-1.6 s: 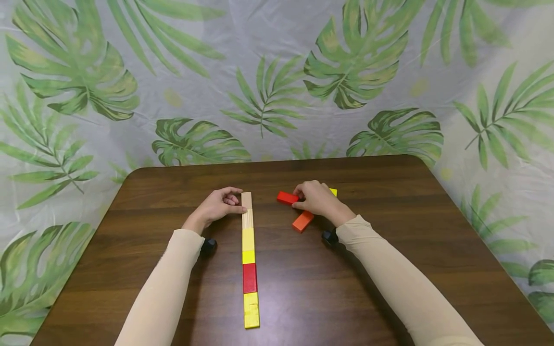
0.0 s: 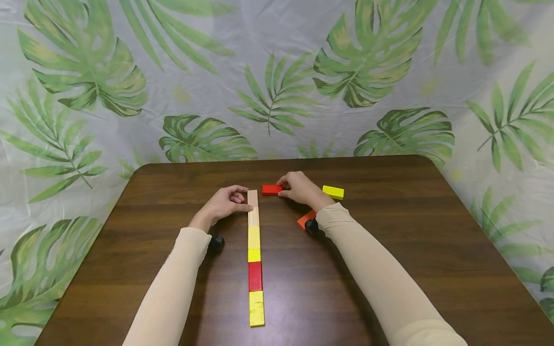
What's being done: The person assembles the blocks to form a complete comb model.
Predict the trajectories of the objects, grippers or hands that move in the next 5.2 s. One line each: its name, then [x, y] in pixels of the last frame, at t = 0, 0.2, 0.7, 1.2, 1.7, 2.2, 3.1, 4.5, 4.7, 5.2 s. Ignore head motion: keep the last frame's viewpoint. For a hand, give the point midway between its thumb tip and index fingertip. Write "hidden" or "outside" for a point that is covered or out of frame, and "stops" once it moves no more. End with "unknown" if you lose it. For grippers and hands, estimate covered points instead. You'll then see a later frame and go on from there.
right hand: [281, 190] [280, 190] [277, 190] [277, 191] [277, 192] [277, 193] [288, 195] [314, 213] stops

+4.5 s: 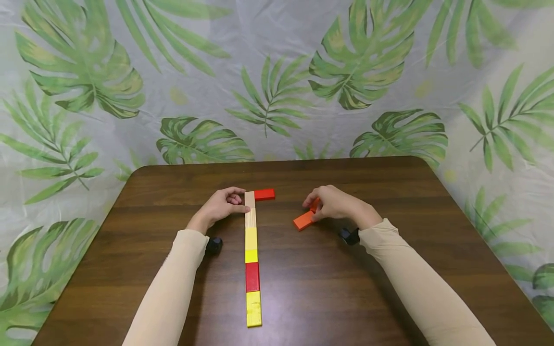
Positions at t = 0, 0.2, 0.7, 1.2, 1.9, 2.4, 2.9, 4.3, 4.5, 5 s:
light orange wooden block: [304, 220] [305, 220] [304, 220] [301, 219] [299, 217] [291, 212] [282, 208] [266, 208] stops
right hand: [311, 213] [311, 214] [311, 216] [308, 218] [308, 217] [300, 212] [291, 209] [275, 207] stops

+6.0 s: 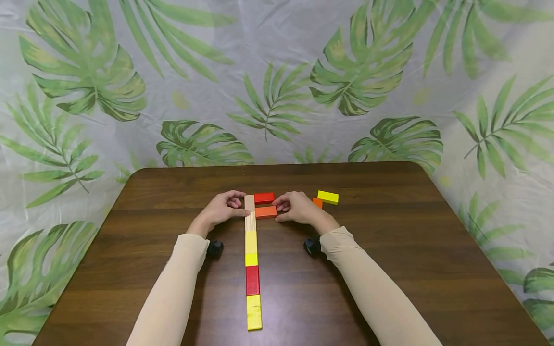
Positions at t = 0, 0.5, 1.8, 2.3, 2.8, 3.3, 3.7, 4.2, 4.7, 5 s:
deep orange wooden block: [318, 204] [318, 204] [318, 204] [318, 204] [318, 208] [318, 207] [317, 208] [317, 211] [317, 213] [314, 215]
right hand: [277, 212] [277, 212] [315, 200] [322, 205] [321, 207] [321, 204] [321, 204] [321, 206] [323, 210] [324, 213]

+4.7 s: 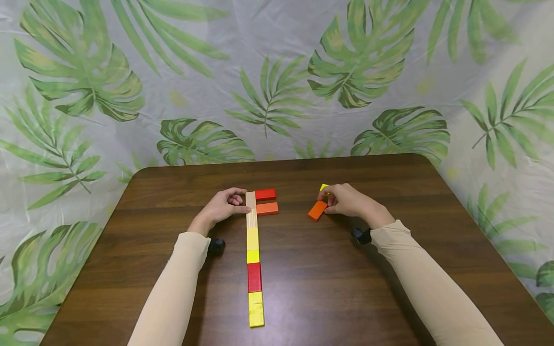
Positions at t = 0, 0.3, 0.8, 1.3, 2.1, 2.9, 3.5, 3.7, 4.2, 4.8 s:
deep orange wooden block: [318, 210] [315, 212] [313, 213] [312, 212] [312, 213] [300, 216] [284, 220] [280, 221] [273, 223] [269, 224]
left hand: [253, 201] [253, 200] [253, 200] [253, 201] [252, 203] [256, 217] [258, 224] stops
right hand: [325, 206] [326, 209] [325, 212] [324, 212] [324, 212] [312, 217] [297, 220] [292, 221] [286, 224] [283, 225]

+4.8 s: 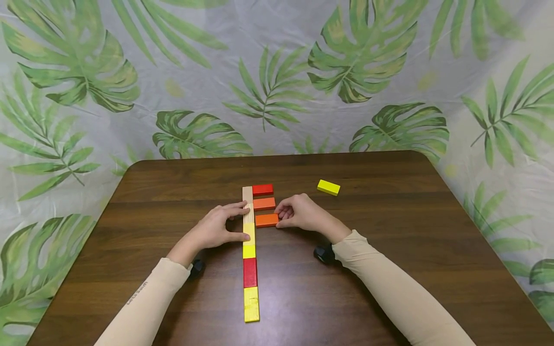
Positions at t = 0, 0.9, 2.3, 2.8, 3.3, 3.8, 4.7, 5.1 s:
right hand: [280, 221] [279, 222] [293, 209] [318, 185] [334, 182] [336, 187] [335, 190] [328, 192]

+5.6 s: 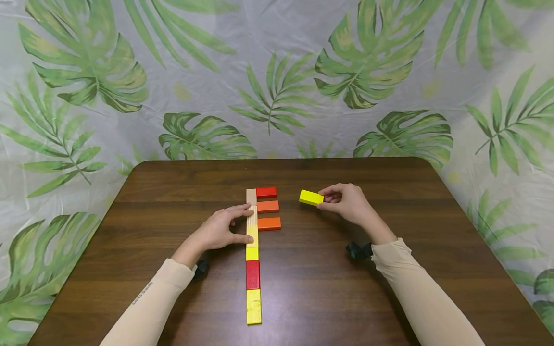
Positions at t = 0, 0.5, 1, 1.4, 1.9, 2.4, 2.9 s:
yellow wooden block: [312, 198] [301, 209] [291, 220] [282, 229] [273, 239] [271, 241] hidden
right hand: [322, 200] [313, 210] [303, 220] [293, 231] [284, 240] [282, 242] unknown

